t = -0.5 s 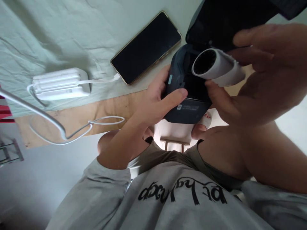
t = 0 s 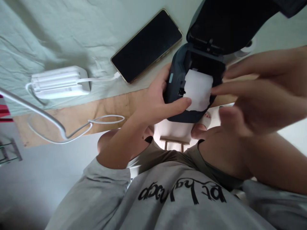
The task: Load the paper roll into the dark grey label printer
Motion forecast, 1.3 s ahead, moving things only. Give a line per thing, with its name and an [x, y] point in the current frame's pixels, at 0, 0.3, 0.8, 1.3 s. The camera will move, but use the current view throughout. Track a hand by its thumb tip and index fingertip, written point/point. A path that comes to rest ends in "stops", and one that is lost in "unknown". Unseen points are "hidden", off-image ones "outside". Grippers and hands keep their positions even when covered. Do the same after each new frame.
dark grey label printer: [194, 84] [194, 81] [197, 81] [196, 78]
white label paper roll: [198, 89] [196, 89] [189, 108] [189, 105]
left hand: [193, 102]/[189, 69] [187, 98]/[185, 65] [190, 90]/[187, 66] [170, 63]/[189, 60]

